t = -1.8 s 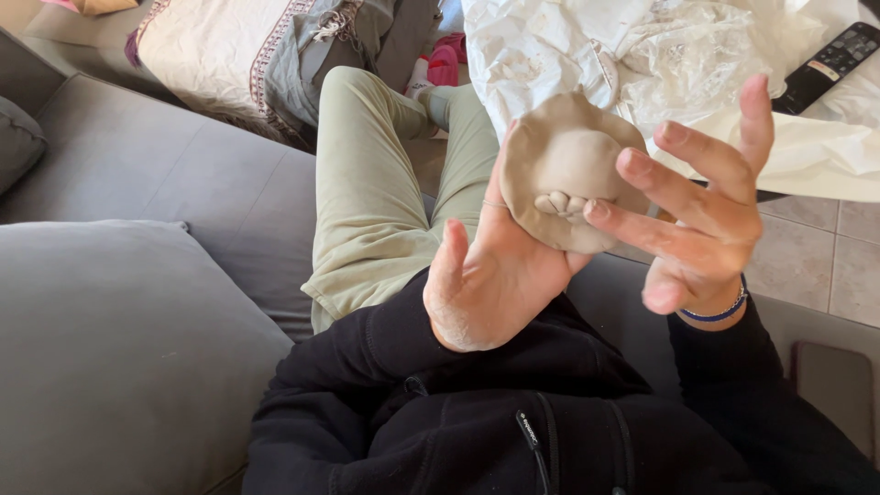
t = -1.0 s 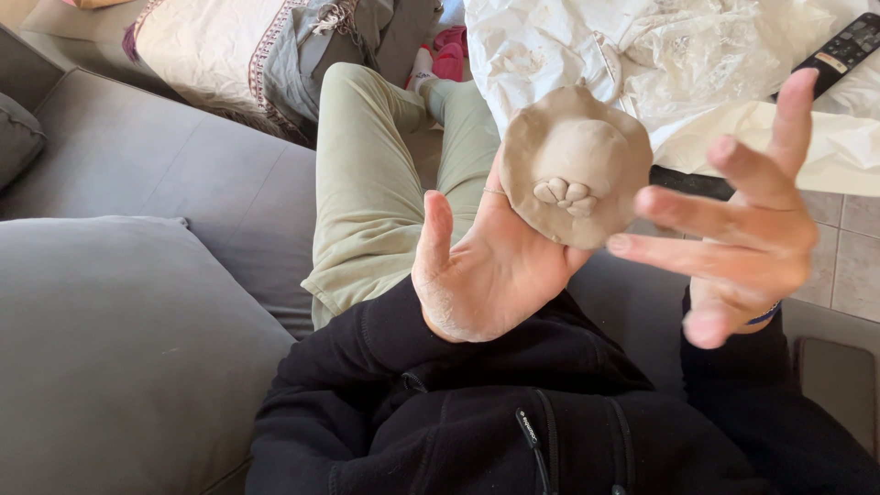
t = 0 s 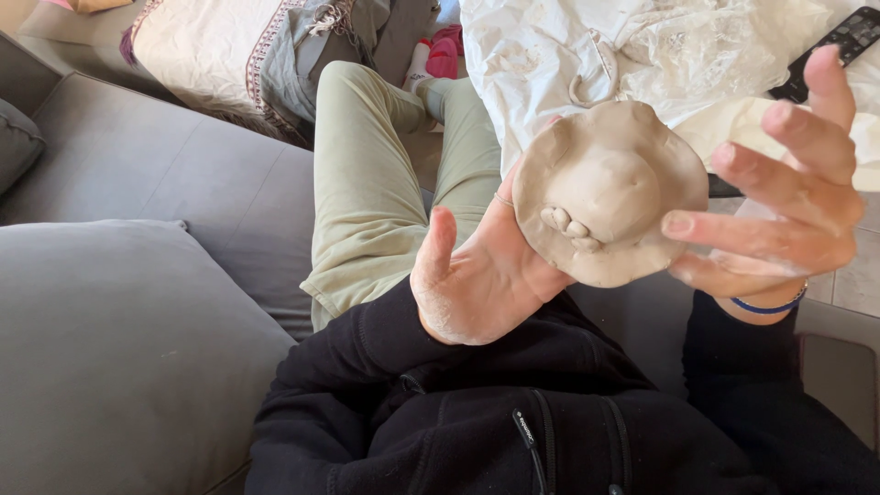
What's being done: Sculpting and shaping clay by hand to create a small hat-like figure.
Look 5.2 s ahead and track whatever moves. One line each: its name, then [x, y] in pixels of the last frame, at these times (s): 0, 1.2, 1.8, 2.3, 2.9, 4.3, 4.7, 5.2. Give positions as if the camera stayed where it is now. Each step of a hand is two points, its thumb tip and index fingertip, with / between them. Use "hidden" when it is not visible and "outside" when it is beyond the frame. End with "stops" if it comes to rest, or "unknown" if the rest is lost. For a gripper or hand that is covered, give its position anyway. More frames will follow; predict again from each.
clay hat figure: [609, 193] [609, 191] [575, 205] [585, 202] [603, 202] [632, 259] [599, 243] [609, 248]
left hand: [431, 212]/[563, 127] [429, 242]/[553, 128] [451, 236]/[533, 146] [432, 241]/[536, 148] [486, 273]/[566, 143] [591, 329]/[568, 167] [585, 310]/[561, 153] [575, 317]/[558, 162]
right hand: [656, 266]/[668, 235] [658, 251]/[665, 258] [649, 240]/[644, 240] [639, 230]/[647, 231] [657, 233]/[659, 225] [712, 279]/[724, 260] [662, 259]/[677, 258] [664, 276]/[682, 274]

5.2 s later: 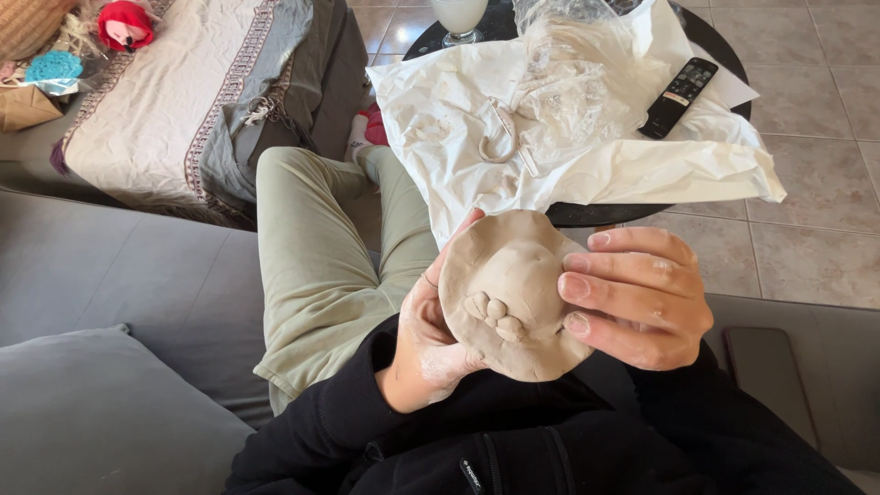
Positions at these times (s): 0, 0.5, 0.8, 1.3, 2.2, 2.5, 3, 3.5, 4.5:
clay hat figure: [518, 294] [510, 288] [511, 287] [516, 281] [517, 279] [506, 279] [513, 281] [522, 287] [520, 274]
left hand: [492, 363]/[472, 219] [485, 365]/[466, 214] [478, 357]/[467, 208] [481, 353]/[473, 204] [482, 353]/[477, 206] [480, 355]/[460, 201] [487, 358]/[461, 202] [503, 364]/[489, 216] [504, 351]/[479, 199]
right hand: [567, 313]/[577, 311] [565, 316]/[573, 306] [572, 315]/[575, 303] [561, 306]/[579, 304] [544, 306]/[561, 309] [543, 309]/[568, 309] [551, 324]/[569, 328] [556, 328]/[579, 329] [545, 309]/[557, 308]

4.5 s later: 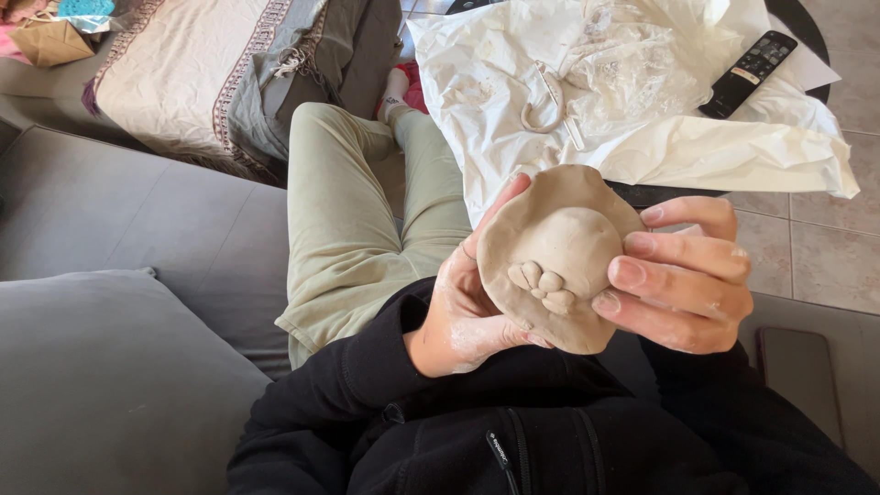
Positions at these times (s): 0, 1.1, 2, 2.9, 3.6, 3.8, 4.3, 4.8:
left hand: [543, 338]/[522, 174] [538, 334]/[523, 176] [531, 344]/[514, 186] [545, 339]/[530, 189] [535, 332]/[510, 177] [537, 332]/[507, 177] [533, 325]/[504, 178] [524, 319]/[500, 179]
right hand: [585, 296]/[599, 296] [586, 292]/[606, 290] [564, 310]/[585, 316] [608, 320]/[627, 312] [587, 285]/[603, 292] [584, 285]/[598, 290] [580, 273]/[604, 285] [581, 276]/[608, 287]

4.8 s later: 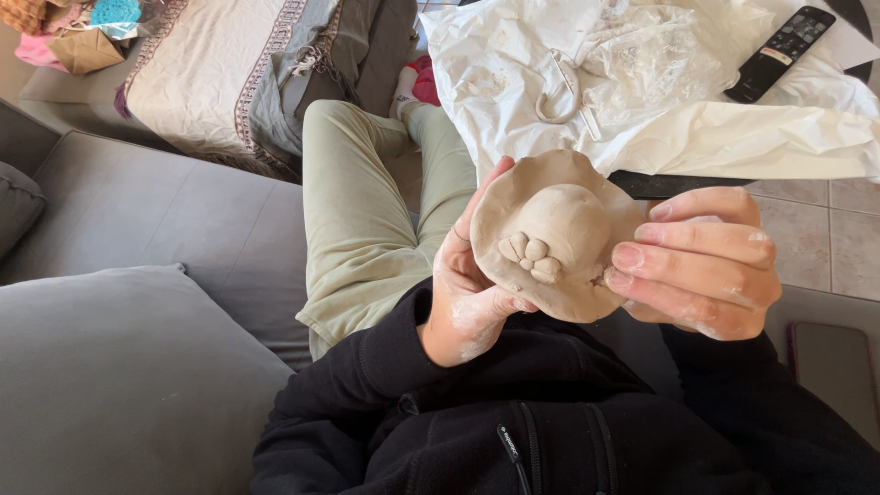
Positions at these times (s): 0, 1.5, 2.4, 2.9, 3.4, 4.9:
clay hat figure: [557, 235] [562, 244] [558, 242] [494, 183] [420, 47] [479, 101]
left hand: [528, 307]/[505, 168] [520, 313]/[515, 172] [518, 312]/[507, 170] [460, 233]/[447, 133] [404, 83]/[372, 6] [489, 161]/[482, 119]
right hand: [588, 263]/[614, 273] [604, 275]/[611, 276] [599, 267]/[616, 268] [620, 268]/[666, 189] [621, 128]/[631, 126] unknown

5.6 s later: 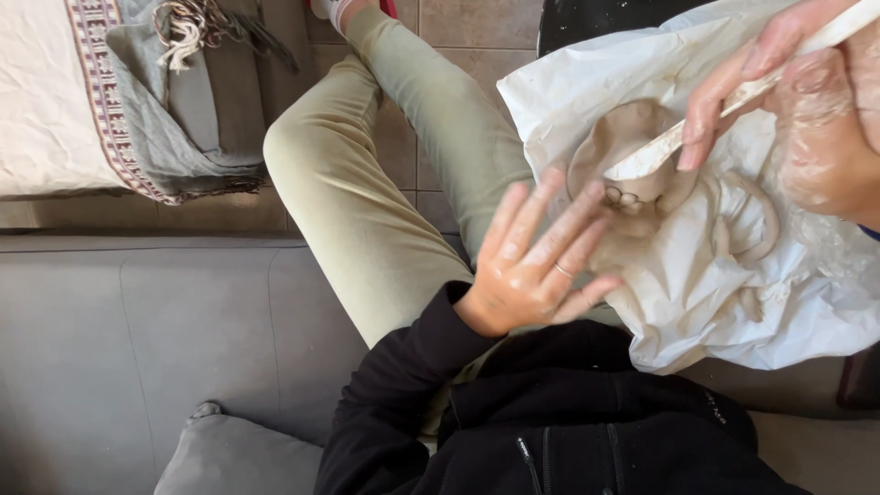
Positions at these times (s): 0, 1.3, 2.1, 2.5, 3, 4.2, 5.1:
white sculpting knife: [736, 99] [680, 110] [693, 105] [722, 93] [727, 99] [717, 122] [710, 111]
left hand: [624, 277]/[602, 212] [603, 240]/[588, 189] [603, 238]/[587, 186] [601, 239]/[586, 189] [593, 231]/[590, 185] [620, 198]/[612, 115] [623, 204]/[610, 113]
right hand: [826, 61]/[772, 61] [766, 28]/[720, 63] [812, 14]/[736, 99] [823, 29]/[790, 46] [847, 28]/[808, 51] [679, 138]/[640, 124] [673, 135]/[645, 126]

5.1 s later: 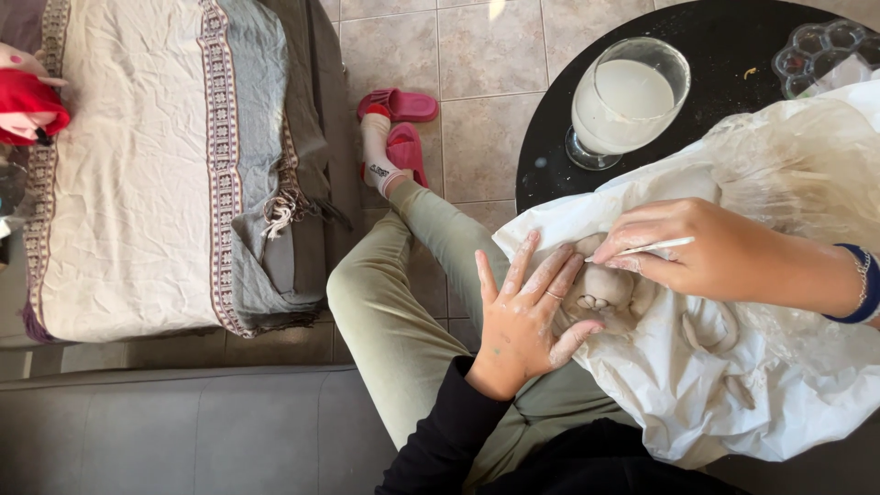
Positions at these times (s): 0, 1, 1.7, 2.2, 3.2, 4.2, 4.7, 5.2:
white sculpting knife: [639, 249] [624, 256] [647, 259] [657, 263] [699, 268] [686, 308] [694, 319] [702, 321]
left hand: [605, 326]/[577, 255] [589, 325]/[563, 256] [591, 320]/[565, 257] [591, 321]/[564, 258] [591, 319]/[567, 258] [604, 323]/[615, 282] stops
right hand: [623, 267]/[601, 262] [604, 272]/[588, 266] [623, 272]/[599, 263] [630, 274]/[608, 264] [655, 275]/[645, 261] [650, 298]/[640, 285] [664, 302]/[658, 282] [675, 301]/[671, 296]

